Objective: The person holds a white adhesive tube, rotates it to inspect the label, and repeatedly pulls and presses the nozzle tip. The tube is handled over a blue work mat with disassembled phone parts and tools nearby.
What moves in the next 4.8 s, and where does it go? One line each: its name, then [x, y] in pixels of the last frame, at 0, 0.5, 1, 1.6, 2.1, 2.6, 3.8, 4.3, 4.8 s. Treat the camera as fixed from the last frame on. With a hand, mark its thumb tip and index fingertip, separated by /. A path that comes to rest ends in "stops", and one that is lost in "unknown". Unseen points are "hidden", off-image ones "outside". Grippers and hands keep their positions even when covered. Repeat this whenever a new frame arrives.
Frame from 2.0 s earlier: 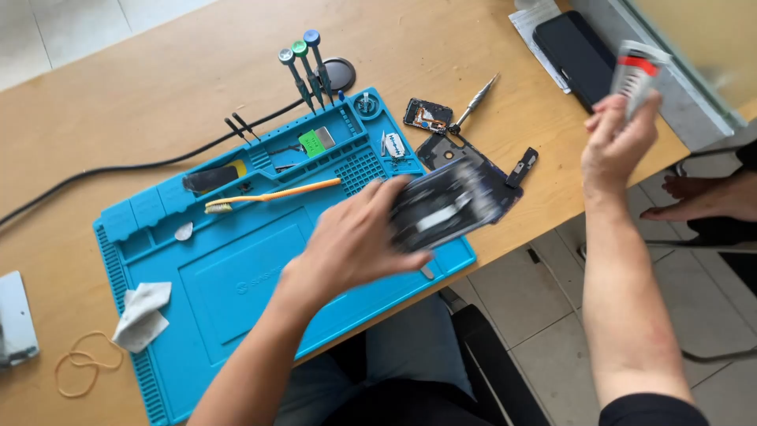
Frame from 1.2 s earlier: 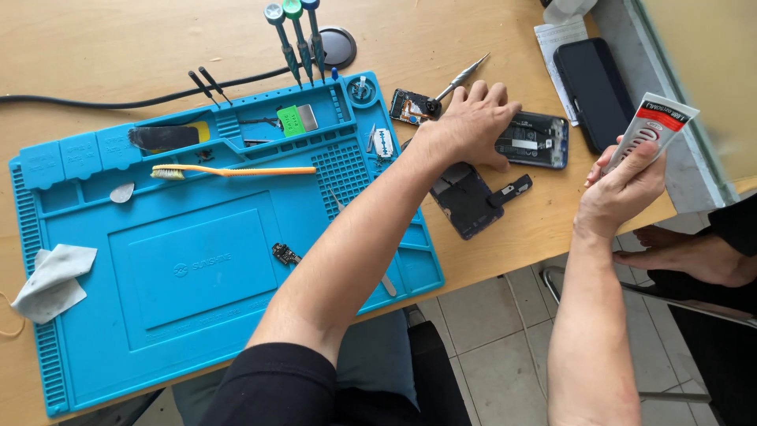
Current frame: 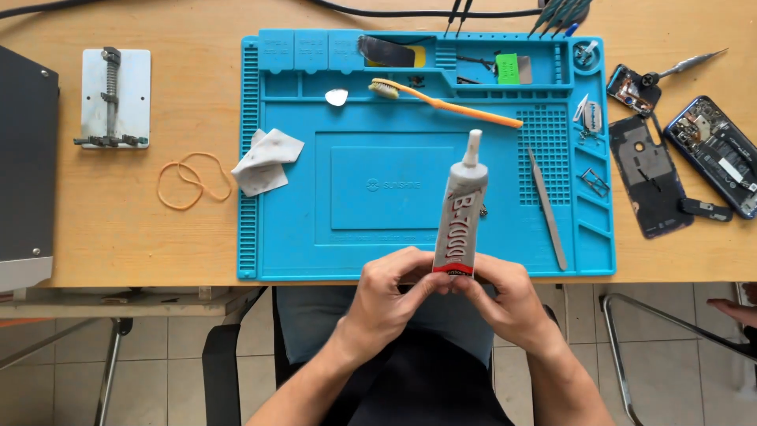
white B-7000 adhesive tube: [461, 213] [452, 252] [462, 271] [458, 275] [466, 297] [445, 288] [446, 308] [444, 311] [438, 322]
left hand: [447, 279]/[454, 260] [446, 292]/[451, 306] [439, 305]/[425, 314] [440, 305]/[437, 314] [450, 325]/[451, 331] [443, 312]/[428, 322] [445, 331]/[427, 344] [443, 331]/[421, 346] [441, 331]/[417, 342]
right hand: [455, 281]/[440, 273] [459, 290]/[458, 321] [450, 303]/[446, 306] [454, 302]/[452, 312] [468, 322]/[468, 339] [454, 304]/[459, 327] [452, 321]/[455, 339] [449, 325]/[449, 339] [449, 326]/[447, 337]

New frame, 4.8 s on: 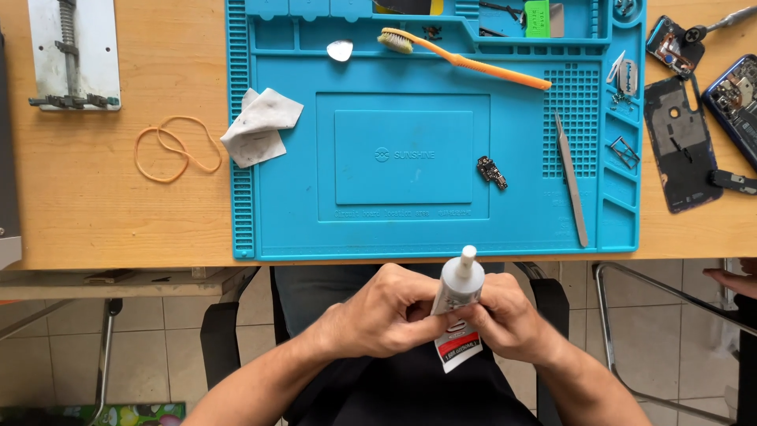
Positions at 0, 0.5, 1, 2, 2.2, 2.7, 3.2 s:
white B-7000 adhesive tube: [457, 305] [473, 237] [508, 196] [475, 211] [485, 224] [471, 183] [500, 169]
left hand: [464, 318]/[436, 328] [466, 281]/[447, 267] [448, 231]/[450, 242] [453, 246]/[434, 274] [438, 236]/[442, 242] [437, 240]/[443, 237] [461, 249]/[461, 228]
right hand: [467, 309]/[463, 319] [470, 262]/[484, 275] [451, 249]/[449, 247] [480, 233]/[473, 270] [459, 234]/[457, 233] [474, 213]/[467, 241] [501, 192]/[488, 207]

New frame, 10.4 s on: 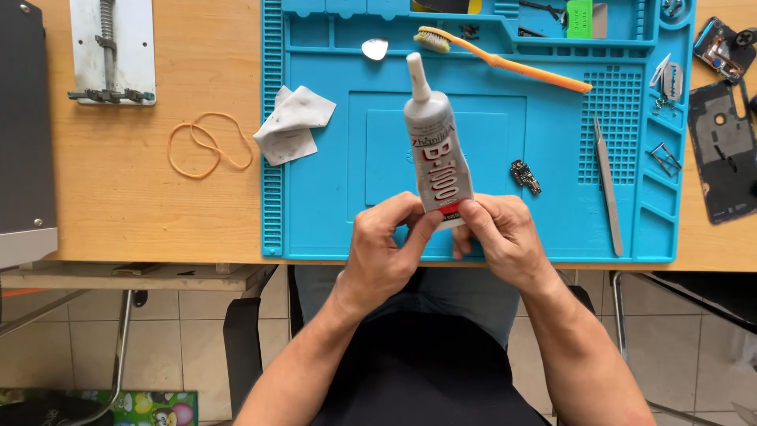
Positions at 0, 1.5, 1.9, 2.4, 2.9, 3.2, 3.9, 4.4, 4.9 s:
white B-7000 adhesive tube: [435, 157] [456, 202] [453, 227] [472, 195] [433, 176] [433, 188] [454, 194] [457, 216] [459, 205]
left hand: [442, 207]/[435, 222] [447, 218]/[417, 244] [440, 237]/[400, 262] [456, 273]/[455, 249] [445, 249]/[437, 254] [451, 257]/[440, 262] [457, 271]/[467, 260] [464, 275]/[463, 270] [458, 262]/[462, 261]
right hand: [458, 201]/[461, 247] [460, 212]/[471, 242] [459, 236]/[454, 238] [464, 212]/[471, 242] [456, 266]/[467, 205] [453, 266]/[451, 258] [471, 255]/[501, 252] [463, 278]/[465, 270] [465, 264]/[468, 259]

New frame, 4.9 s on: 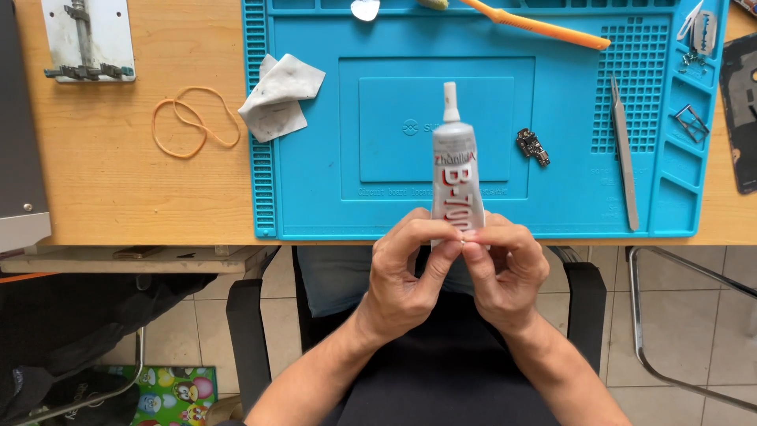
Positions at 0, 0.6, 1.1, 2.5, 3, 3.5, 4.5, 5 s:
white B-7000 adhesive tube: [457, 178] [505, 215] [483, 219] [488, 188] [592, 214] [649, 285] [526, 207] [494, 194]
left hand: [455, 239]/[460, 237] [461, 237]/[455, 208] [457, 217]/[453, 239] [455, 216]/[467, 225] [481, 238]/[491, 217] [509, 275]/[529, 253] [471, 251]/[474, 244] [494, 245]/[484, 234]
right hand: [464, 241]/[467, 235] [479, 238]/[478, 236] [473, 221]/[478, 235] [463, 224]/[466, 220] [503, 224]/[492, 217] [549, 260]/[535, 289] [496, 259]/[492, 251] [513, 234]/[500, 237]

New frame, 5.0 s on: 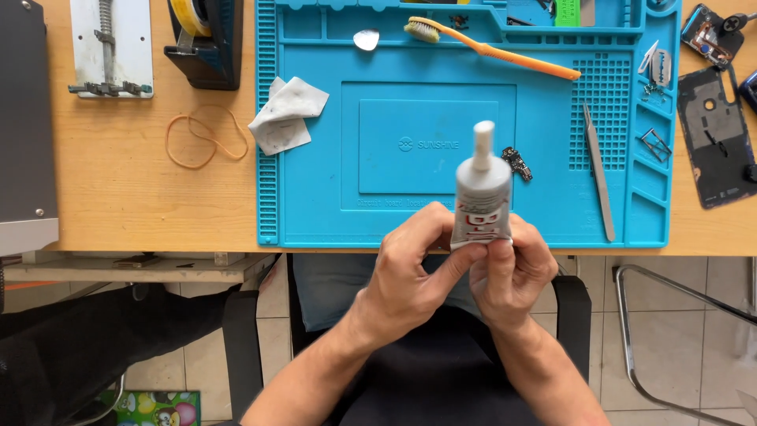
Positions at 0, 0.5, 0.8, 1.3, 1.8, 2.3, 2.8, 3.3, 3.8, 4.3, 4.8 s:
white B-7000 adhesive tube: [483, 201] [435, 199] [403, 182] [386, 171] [383, 164] [360, 166] [392, 176] [343, 142] [387, 109] stops
black tape dispenser with yellow roll: [205, 35] [205, 35] [205, 35] [205, 35] [205, 35] [205, 35] outside [412, 166] stops
left hand: [483, 245]/[474, 236] [457, 218]/[445, 217] [436, 211]/[423, 220] [402, 216]/[402, 206] [418, 201]/[428, 185] [394, 191]/[413, 184] [392, 188]/[414, 170] [344, 153]/[369, 128] [381, 116]/[421, 90] stops
right hand: [501, 239]/[490, 243] [464, 209]/[452, 229] [437, 194]/[434, 205] [417, 162]/[427, 148] [403, 103]/[404, 98] outside outside [443, 154]/[433, 122] [460, 161]/[454, 169] [477, 152]/[480, 168] [488, 153]/[497, 170]

